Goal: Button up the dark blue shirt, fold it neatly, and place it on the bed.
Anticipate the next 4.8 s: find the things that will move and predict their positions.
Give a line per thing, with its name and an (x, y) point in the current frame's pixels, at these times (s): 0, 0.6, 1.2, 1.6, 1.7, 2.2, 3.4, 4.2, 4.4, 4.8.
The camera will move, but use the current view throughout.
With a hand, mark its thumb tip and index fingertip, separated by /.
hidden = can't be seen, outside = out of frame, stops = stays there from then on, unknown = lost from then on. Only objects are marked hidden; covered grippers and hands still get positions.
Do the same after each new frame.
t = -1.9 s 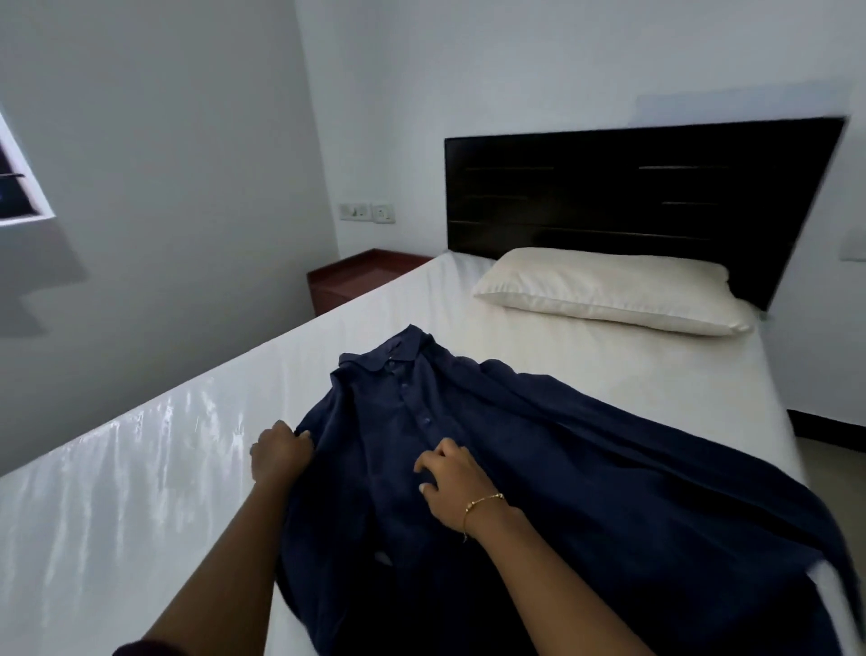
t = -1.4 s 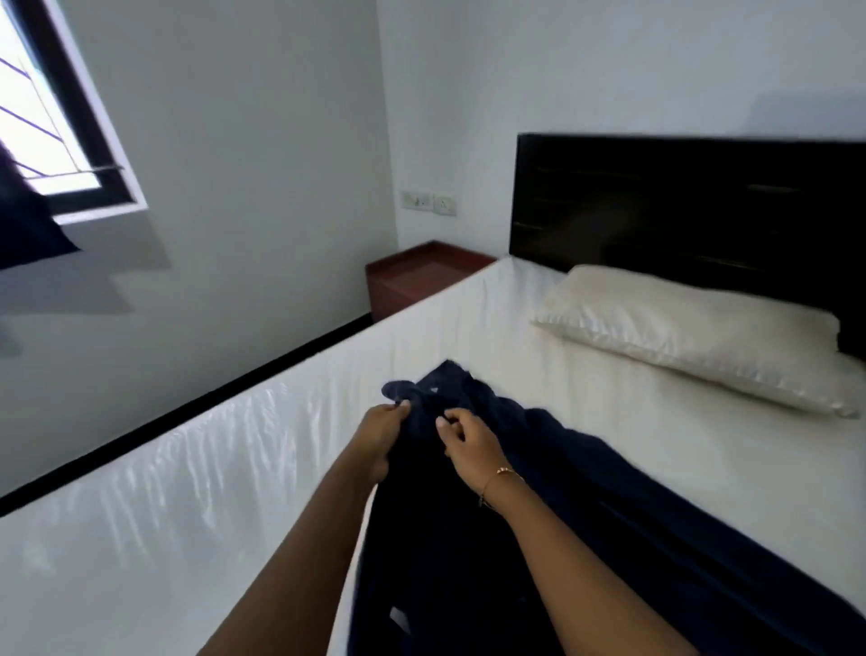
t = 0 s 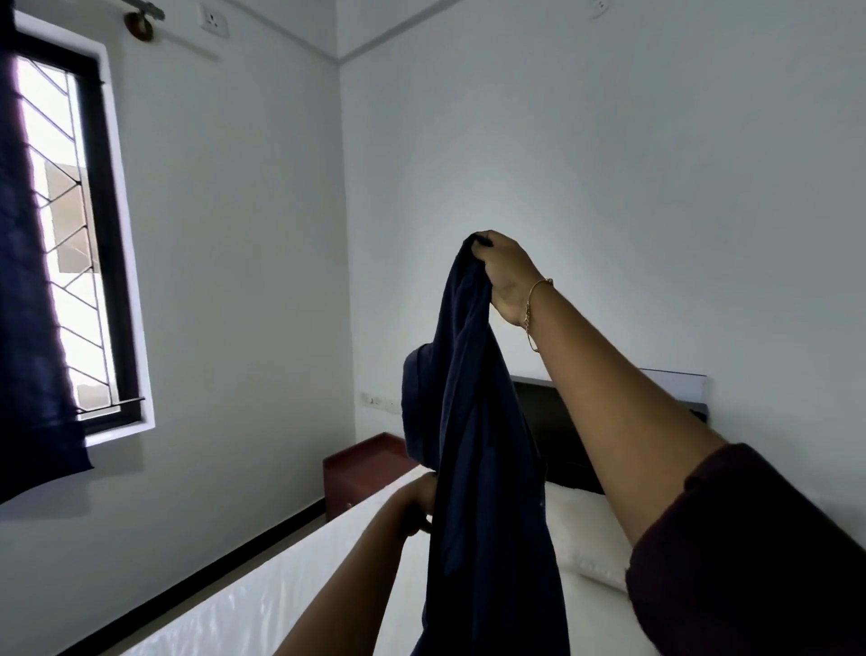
dark blue shirt: (487, 473) (472, 485) (419, 507) (440, 509) (444, 506) (448, 498) (424, 580) outside outside outside
left hand: (470, 491)/(472, 487) (359, 327)/(364, 333) (363, 398)/(338, 409) (336, 366)/(348, 370) (325, 350)/(335, 348) (299, 316)/(314, 329) (363, 507)/(375, 500) (337, 651)/outside outside (231, 642)/(243, 641)
right hand: (475, 248)/(463, 248) (534, 369)/(538, 347) (552, 337)/(552, 354) (576, 340)/(570, 341) (578, 342)/(568, 346) (595, 308)/(576, 309) (477, 509)/(474, 507) (395, 649)/(400, 647) outside outside

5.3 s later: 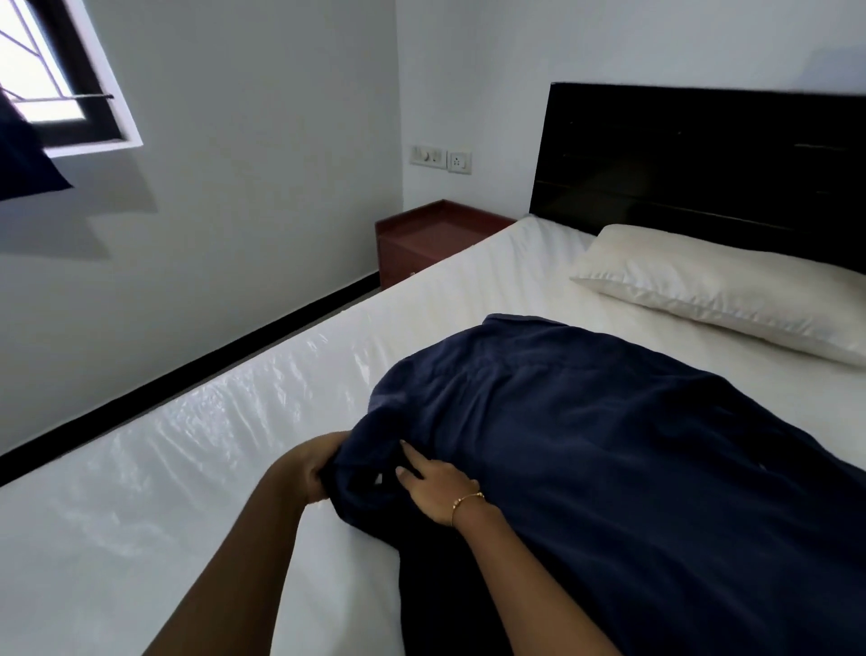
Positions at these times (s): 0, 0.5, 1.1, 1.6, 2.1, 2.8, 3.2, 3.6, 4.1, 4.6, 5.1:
dark blue shirt: (582, 494) (570, 507) (660, 520) (661, 520) (680, 533) (660, 500) (658, 501) (686, 518) (702, 544) (730, 556) (802, 642)
left hand: (365, 437)/(370, 444) (351, 350)/(360, 366) (511, 467)/(500, 446) (450, 483)/(452, 481) (620, 551)/(571, 510) (592, 535)/(567, 493) (589, 539)/(556, 496) (563, 593)/(492, 600) (572, 612)/(581, 591) (582, 639)/(626, 649) outside
right hand: (398, 463)/(400, 435) (441, 431)/(421, 436) (613, 468)/(637, 460) (678, 482)/(670, 468) (701, 530)/(713, 505) (689, 550)/(689, 520) (683, 554)/(684, 520) (697, 567)/(712, 516) outside outside outside

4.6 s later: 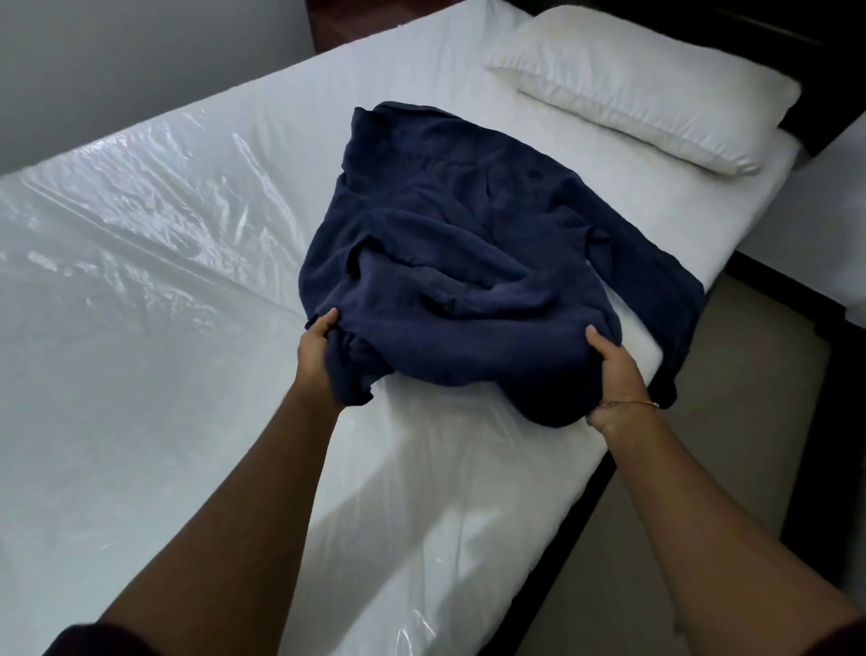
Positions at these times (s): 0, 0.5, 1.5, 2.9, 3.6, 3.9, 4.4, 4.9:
dark blue shirt: (467, 271) (457, 296) (463, 378) (461, 369) (463, 382) (463, 393) (466, 420) (446, 398)
left hand: (339, 313)/(365, 317) (308, 339)/(330, 328) (177, 561)/(193, 543) (348, 531)/(361, 510) (393, 546)/(439, 535) (409, 568)/(438, 555) (391, 616)/(414, 642) (292, 510)/(288, 509)
right hand: (579, 325)/(572, 320) (582, 371)/(559, 367) (594, 552)/(614, 532) (574, 542)/(558, 513) (536, 522)/(537, 491) (536, 537)/(523, 552) (477, 601)/outside (374, 522)/(364, 539)

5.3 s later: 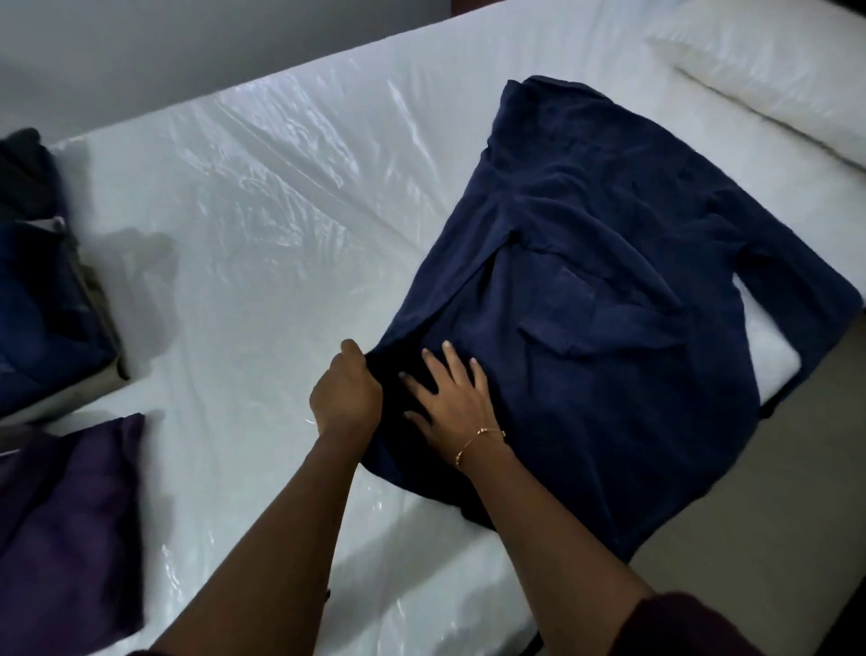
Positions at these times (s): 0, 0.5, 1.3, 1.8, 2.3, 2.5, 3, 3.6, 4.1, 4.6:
dark blue shirt: (582, 311) (569, 291) (584, 292) (591, 293) (586, 307) (593, 308) (609, 308) (578, 312) (608, 279) (614, 290)
left hand: (347, 355)/(345, 353) (418, 357)/(402, 375) (492, 425)/(488, 420) (511, 393)/(505, 402) (517, 373)/(496, 363) (518, 371)/(505, 341) (528, 318)/(534, 292) (587, 292)/(585, 299) (734, 284)/(747, 317) (725, 302)/(764, 313)
right hand: (405, 414)/(401, 381) (427, 279)/(416, 294) (506, 264)/(516, 226) (535, 274)/(537, 240) (560, 330)/(577, 294) (631, 305)/(615, 306) (728, 309)/(724, 298) (733, 330)/(790, 317) (797, 366)/(789, 339) (832, 382)/(757, 370)

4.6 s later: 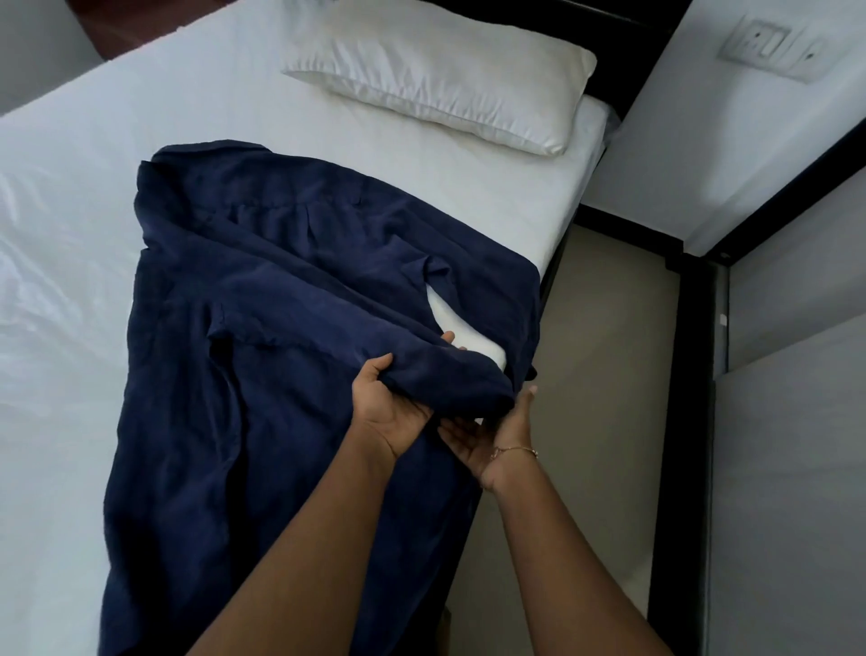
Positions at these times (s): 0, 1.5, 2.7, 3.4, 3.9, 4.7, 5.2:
dark blue shirt: (304, 379) (311, 406) (290, 346) (277, 328) (291, 353) (303, 339) (319, 307)
left hand: (400, 355)/(445, 343) (452, 439)/(461, 455) (241, 307)/(236, 313) (204, 307)/(189, 316) (304, 345)/(291, 336) (428, 277)/(411, 255) (443, 272)/(461, 243)
right hand: (521, 380)/(470, 390) (525, 415)/(516, 415) (231, 242)/(269, 229) (299, 300)/(336, 290) (365, 329)/(384, 315) (467, 275)/(480, 273) (533, 231)/(537, 230)

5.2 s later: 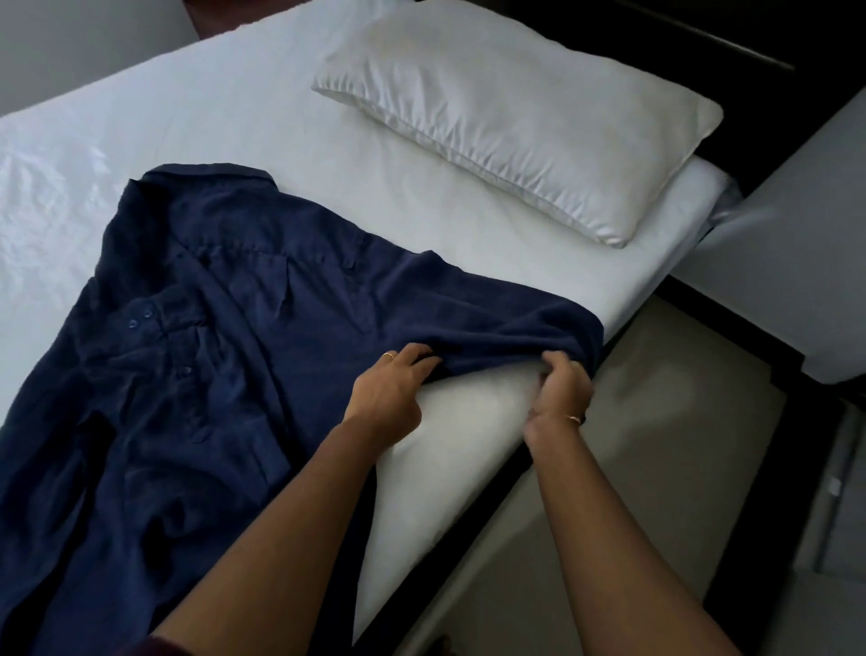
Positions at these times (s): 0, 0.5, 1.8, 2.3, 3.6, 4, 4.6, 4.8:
dark blue shirt: (216, 406) (224, 403) (210, 453) (165, 463) hidden (147, 479) (86, 504) (81, 503)
left hand: (404, 384)/(443, 347) (410, 417)/(457, 373) (67, 401)/(68, 410) outside unknown
right hand: (548, 352)/(550, 356) (622, 355)/(632, 357) (290, 424)/(314, 388) (242, 427)/(260, 433) unknown

